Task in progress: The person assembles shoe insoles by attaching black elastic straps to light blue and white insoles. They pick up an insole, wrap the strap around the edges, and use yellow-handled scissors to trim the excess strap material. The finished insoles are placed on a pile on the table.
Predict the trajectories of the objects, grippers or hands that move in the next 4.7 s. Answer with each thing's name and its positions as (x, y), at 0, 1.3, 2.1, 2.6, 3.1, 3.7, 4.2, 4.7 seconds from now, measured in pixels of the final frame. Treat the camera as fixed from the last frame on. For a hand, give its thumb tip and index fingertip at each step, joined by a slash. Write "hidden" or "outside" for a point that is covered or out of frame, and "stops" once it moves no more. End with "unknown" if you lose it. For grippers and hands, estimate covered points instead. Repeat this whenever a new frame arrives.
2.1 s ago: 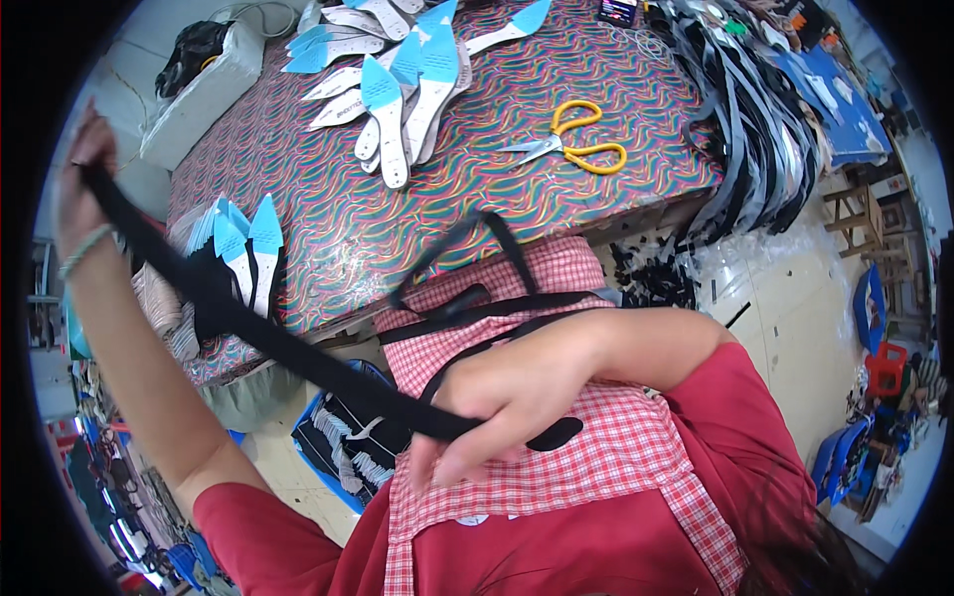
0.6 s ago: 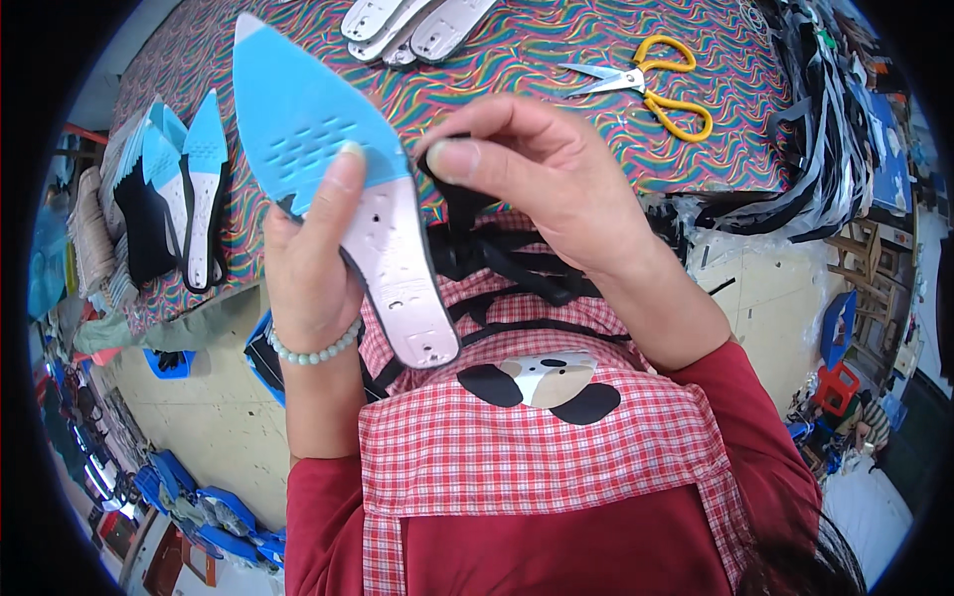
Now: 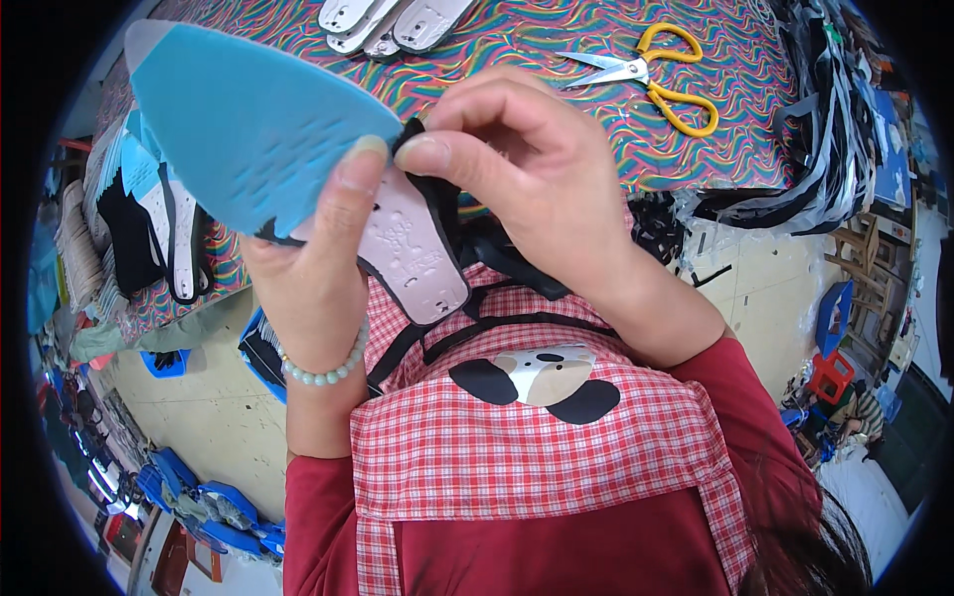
yellow-handled scissors: (647, 74) (647, 74) (647, 74) (647, 74) (647, 74) (647, 74) (647, 74) (660, 91)
black elastic strap: (440, 194) (452, 244) (469, 141) (427, 155) (382, 246) (407, 213) (398, 299) (432, 149)
light blue and white insole: (328, 171) (326, 150) (389, 187) (330, 252) (334, 255) (281, 215) (260, 245) (338, 164)
left hand: (358, 157)/(340, 126) (331, 127)/(442, 109) (364, 243)/(316, 197) (335, 254)/(376, 144) (231, 242)/(346, 147) (300, 186)/(332, 163) (286, 316)/(315, 277) (332, 136)/(375, 115)
right hand: (417, 157)/(425, 135) (398, 133)/(373, 71) (472, 189)/(460, 134) (501, 189)/(472, 135) (438, 265)/(449, 238) (439, 228)/(432, 216) (454, 302)/(419, 243) (672, 136)/(678, 80)

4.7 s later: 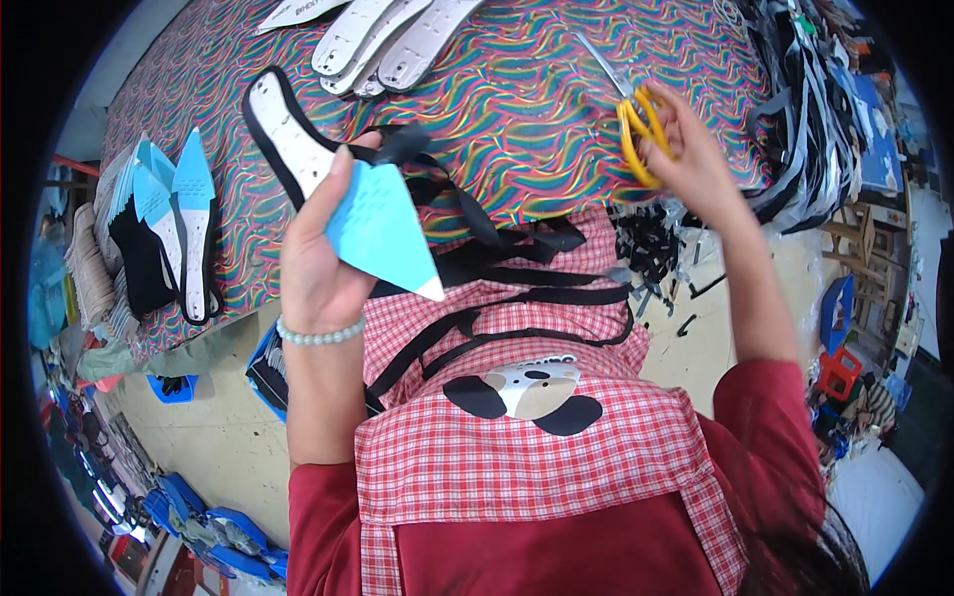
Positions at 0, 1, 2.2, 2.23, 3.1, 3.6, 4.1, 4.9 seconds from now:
yellow-handled scissors: (634, 107) (664, 62) stops
black elastic strap: (425, 171) (469, 107) (470, 151) (477, 148) (589, 110) (530, 87) (710, 269) (518, 146)
light blue and white insole: (343, 186) (347, 139) (195, 209) stops
light blue and white insole: (425, 39) (425, 39) (425, 39) (425, 39) (425, 39) (425, 39) (425, 39) (384, 136)
left hand: (338, 161)/(375, 142) (456, 167)/(466, 131) (450, 107)/(452, 82) (462, 103)/(461, 84) (570, 51)/(575, 43) (511, 145)/(534, 141) (394, 388)/(406, 362) (443, 121)/(436, 79)
right hand: (647, 149)/(650, 96) (486, 181)/(491, 175) (484, 115)/(495, 84) (489, 109)/(499, 75) (604, 16)/(587, 6) (611, 11)/(566, 0) unknown

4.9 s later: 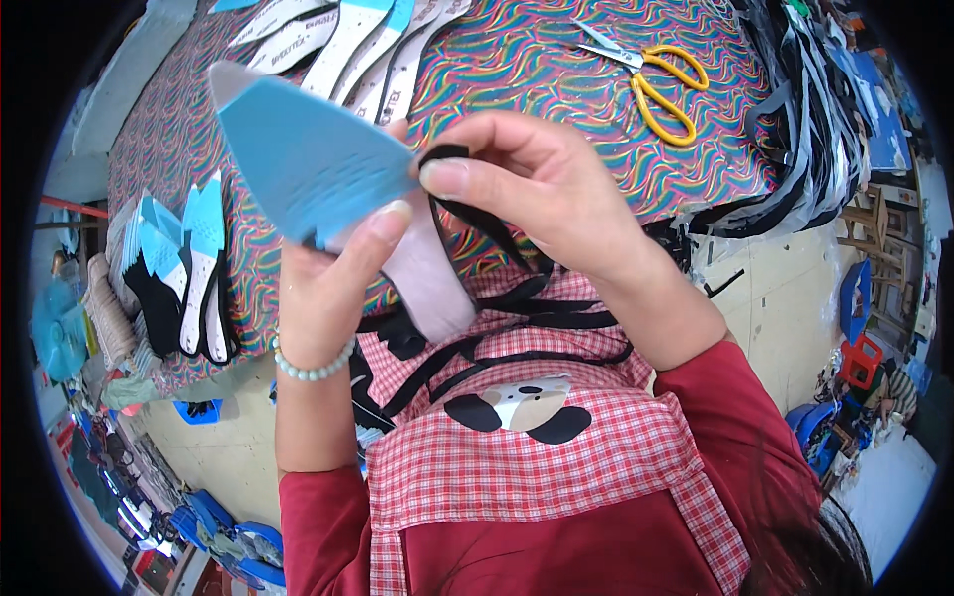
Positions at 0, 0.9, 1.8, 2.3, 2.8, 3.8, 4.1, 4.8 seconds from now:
black elastic strap: (474, 212) (423, 294) (426, 266) (407, 269) (447, 206) (474, 277) (420, 268) (408, 269)
light blue and white insole: (355, 201) (327, 268) (310, 202) (259, 276) (333, 246) (336, 291) (377, 287) (317, 295)
left hand: (396, 196)/(389, 145) (323, 268)/(358, 181) (366, 205)/(395, 196) (282, 233)/(366, 216) (352, 262)/(392, 236) (330, 289)/(374, 224) (289, 213)/(376, 190) (382, 327)/(429, 234)
right hand: (440, 178)/(423, 165) (390, 288)/(377, 259) (420, 267)/(437, 244) (436, 259)/(414, 210) (428, 268)/(426, 220) (408, 301)/(410, 277) (438, 294)/(449, 269) (428, 324)/(423, 292)

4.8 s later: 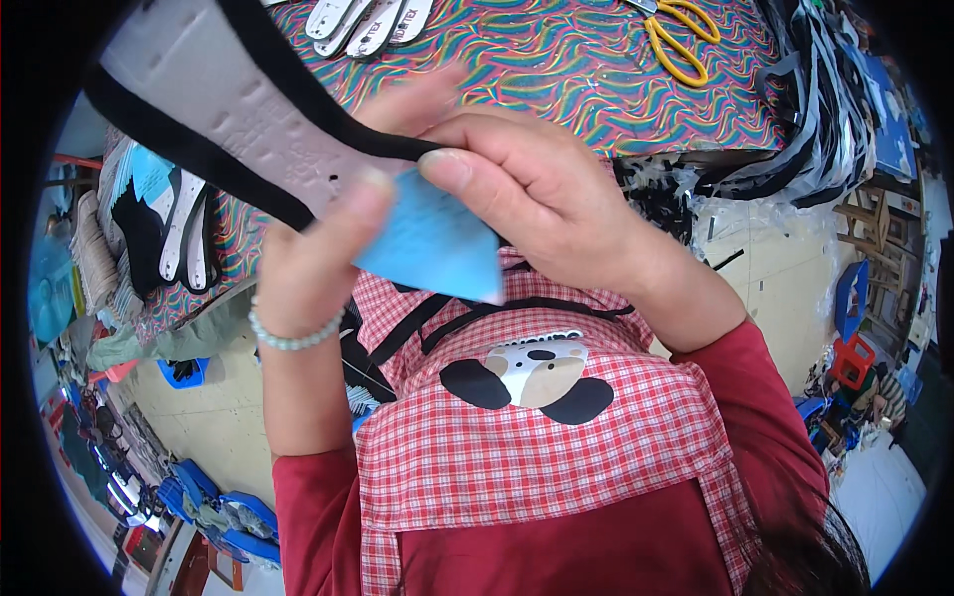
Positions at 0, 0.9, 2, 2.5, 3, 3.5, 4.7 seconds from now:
yellow-handled scissors: (669, 24) (629, 194) (637, 25) stops
black elastic strap: (410, 149) (453, 109) (442, 123) (442, 123) (455, 178) (509, 131) (478, 171)
light blue and white insole: (306, 156) (354, 107) (367, 147) (240, 145) (181, 185) stops
light blue and white insole: (328, 15) (328, 15) (328, 15) (328, 15) (328, 15) outside (328, 130)
left hand: (376, 167)/(439, 98) (353, 64)/(409, 48) (166, 91)/outside (238, 210)/(213, 160) (482, 87)/(467, 71) outside (346, 128)/(350, 93)
right hand: (429, 188)/(425, 167) (586, 201)/(588, 108) (476, 147)/(489, 153) (530, 56)/(499, 68) (565, 56)/(546, 51) outside (417, 140)/(399, 141)

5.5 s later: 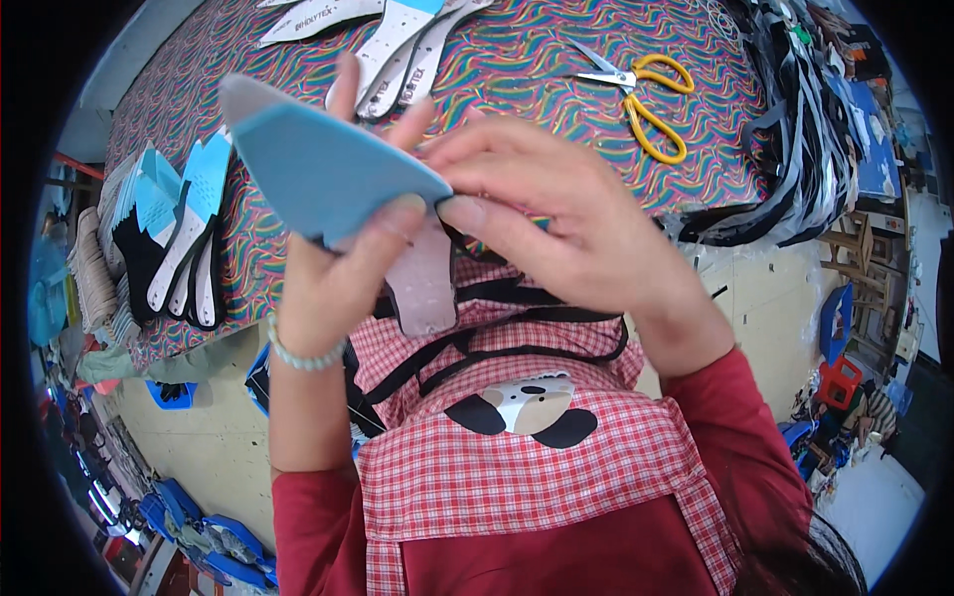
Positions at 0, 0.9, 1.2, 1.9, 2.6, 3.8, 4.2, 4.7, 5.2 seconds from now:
black elastic strap: (477, 253) (466, 271) (402, 217) (448, 249) (391, 244) (402, 214) (416, 253) (433, 244) (419, 272)
light blue and white insole: (365, 201) (320, 254) (287, 252) (358, 148) (263, 254) (350, 239) (378, 253) (334, 238) (315, 260)
left hand: (417, 196)/(413, 113) (351, 232)/(389, 125) (247, 223)/(310, 124) (416, 173)/(433, 154) (214, 199)/(251, 193) (358, 193)/(366, 140) (303, 174)/(382, 187) (395, 230)/(410, 214) (340, 262)/(368, 245)
right hand: (455, 218)/(439, 197) (430, 225)/(391, 219) (456, 232)/(441, 224) (462, 172)/(478, 147) (419, 279)/(416, 215) (403, 237)/(399, 204) (452, 276)/(467, 256) (468, 255)/(459, 245) (483, 263)/(466, 243)

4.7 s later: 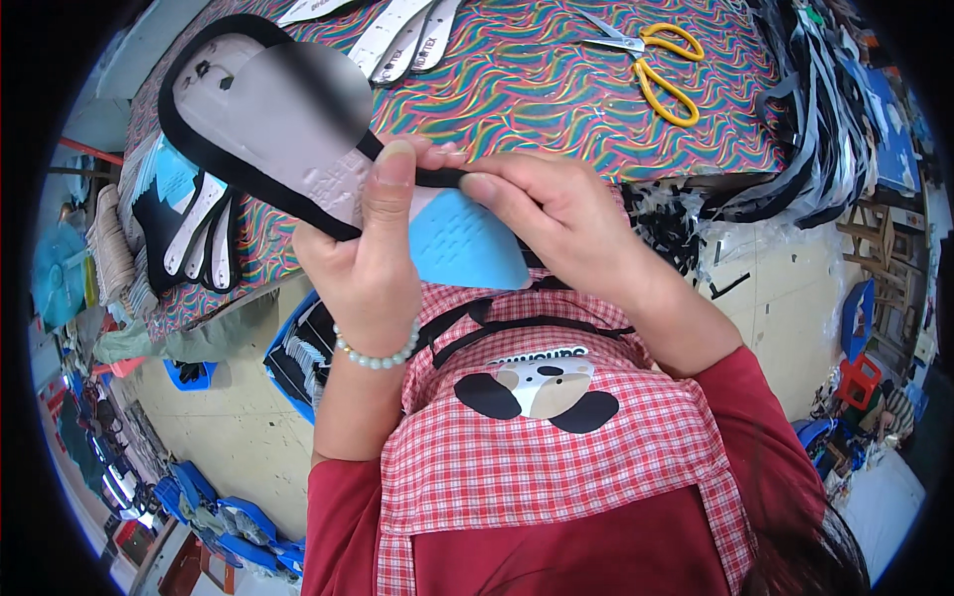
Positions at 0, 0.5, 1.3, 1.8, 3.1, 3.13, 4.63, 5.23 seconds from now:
yellow-handled scissors: (644, 52) (644, 52) (638, 217) (551, 194) (642, 69) stops
black elastic strap: (440, 177) (431, 219) (419, 55) (396, 57) (407, 66) (407, 66) (736, 133) hidden
light blue and white insole: (343, 171) (328, 207) (375, 156) (366, 154) (467, 312) (456, 294) (205, 180) (205, 180)
light blue and white insole: (385, 33) (385, 33) (385, 33) (385, 33) (385, 33) (385, 33) (385, 33) outside
left hand: (400, 154)/(416, 145) (349, 200)/(379, 190) (368, 118)/(410, 97) (360, 118)/(413, 104) (414, 366)/(437, 279) (382, 336)/(388, 251) (458, 199)/(491, 183) (425, 25)/outside
right hand: (475, 190)/(467, 186) (495, 211)/(478, 193) (593, 220)/(602, 141) (537, 235)/(531, 131) (503, 273)/(515, 283) (495, 230)/(503, 239) unknown

